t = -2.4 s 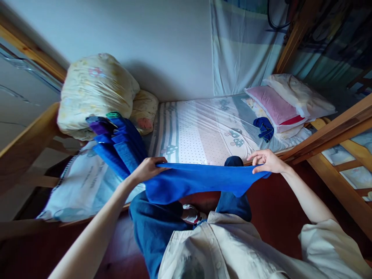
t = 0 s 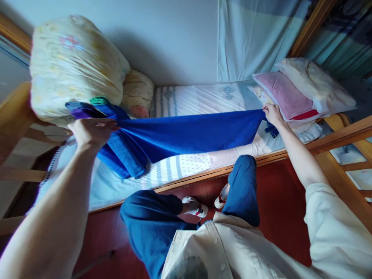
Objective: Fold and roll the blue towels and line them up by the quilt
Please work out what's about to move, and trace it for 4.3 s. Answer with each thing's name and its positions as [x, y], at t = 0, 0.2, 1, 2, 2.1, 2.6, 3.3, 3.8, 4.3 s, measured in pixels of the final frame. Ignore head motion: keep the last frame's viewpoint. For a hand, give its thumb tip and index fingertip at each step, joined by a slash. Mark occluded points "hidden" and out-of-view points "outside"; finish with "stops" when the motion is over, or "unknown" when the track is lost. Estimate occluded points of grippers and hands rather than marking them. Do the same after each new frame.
blue towel: [192, 133] [186, 117] [204, 140] [203, 144] [203, 145] [198, 138] stops
left hand: [115, 125]/[116, 127] [104, 110]/[104, 111] [160, 166]/[162, 167] [160, 172]/[164, 173] [161, 173]/[164, 175] [195, 159]/[194, 153] stops
right hand: [261, 111]/[260, 111] [262, 101]/[259, 101] [248, 149]/[245, 149] [249, 153]/[247, 154] [249, 154]/[247, 155] [231, 140]/[228, 137] [207, 151]/[202, 147] [239, 143]/[238, 138] [244, 142]/[243, 138]

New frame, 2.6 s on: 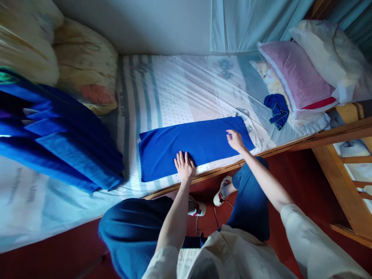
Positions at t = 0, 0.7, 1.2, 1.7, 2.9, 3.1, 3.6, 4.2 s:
left hand: [190, 158]/[187, 151] [191, 163]/[187, 152] [191, 162]/[188, 152] [192, 161]/[189, 152] [203, 151]/[201, 142] [197, 147]/[198, 139] [151, 156]/[154, 149] [199, 143]/[203, 135]
right hand: [232, 135]/[229, 131] [203, 148]/[198, 142] [241, 137]/[240, 131] [246, 135]/[245, 131] [200, 149]/[198, 142] stops

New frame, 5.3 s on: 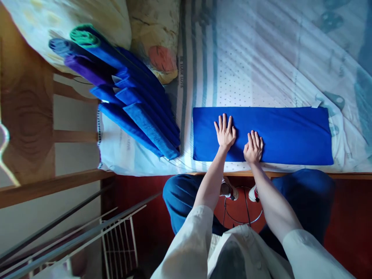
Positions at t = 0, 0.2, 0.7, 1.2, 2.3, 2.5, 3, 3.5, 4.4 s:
blue towel: [262, 135] [262, 135] [262, 135] [262, 135] [262, 135] [262, 135] [262, 135] [262, 135] [273, 140]
left hand: [233, 127]/[231, 116] [232, 128]/[230, 116] [232, 128]/[229, 116] [233, 128]/[229, 116] [233, 129]/[229, 116] [228, 134]/[225, 122] [208, 149]/[199, 142] [223, 146]/[218, 136] [256, 112]/[259, 104]
right hand: [248, 143]/[247, 132] [248, 143]/[246, 132] [257, 126]/[255, 114] [303, 120]/[308, 107] [317, 142]/[320, 130] [316, 142]/[320, 130] [303, 144]/[302, 139] [256, 162]/[256, 164] [254, 155]/[255, 159]

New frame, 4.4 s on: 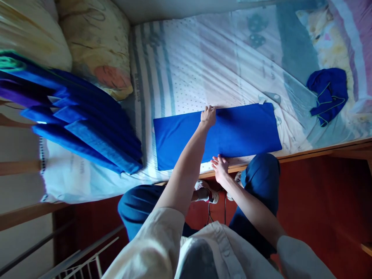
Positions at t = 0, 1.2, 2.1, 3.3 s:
blue towel: [217, 134] [207, 175] [170, 268] hidden
left hand: [213, 114]/[216, 107] [181, 103]/[187, 102] [68, 167]/[88, 113] [26, 245]/[62, 188]
right hand: [216, 153]/[218, 157] [258, 165]/[257, 160] [284, 161]/[292, 132] [277, 223]/[281, 176]

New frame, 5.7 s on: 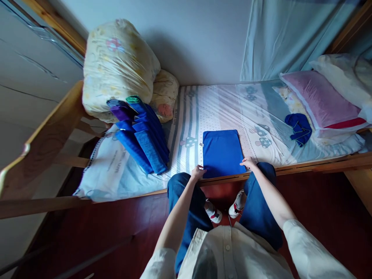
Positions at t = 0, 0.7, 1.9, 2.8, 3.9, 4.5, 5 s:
left hand: [206, 170]/[203, 168] [205, 148]/[204, 147] [204, 136]/[203, 133] [204, 129]/[202, 129] [216, 154]/[213, 146] [206, 166]/[202, 160] [203, 169]/[203, 170]
right hand: [237, 164]/[241, 162] [236, 146]/[235, 143] [236, 133]/[235, 131] [234, 123]/[235, 123] [227, 149]/[228, 142] [237, 156]/[239, 149] [244, 164]/[243, 162]

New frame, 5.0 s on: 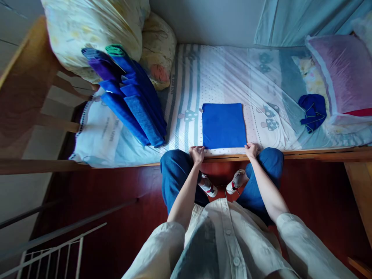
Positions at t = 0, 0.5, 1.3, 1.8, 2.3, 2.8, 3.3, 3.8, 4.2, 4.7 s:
blue towel: [224, 126] [224, 125] [224, 132] [224, 129] [223, 128] [222, 132] stops
left hand: [203, 146]/[202, 147] [203, 146]/[203, 148] [201, 152]/[202, 149] [202, 151]/[203, 146] [202, 144]/[202, 142] [200, 146]/[200, 146] [200, 148]/[201, 148] [199, 145]/[199, 149] [201, 146]/[200, 144] [208, 153]/[210, 145]
right hand: [246, 146]/[245, 144] [245, 145]/[245, 146] [243, 151]/[244, 150] [242, 148]/[242, 146] [242, 142]/[242, 140] [243, 144]/[243, 144] [243, 144]/[243, 147] [242, 144]/[242, 146] [243, 143]/[244, 142] [238, 151]/[234, 145]

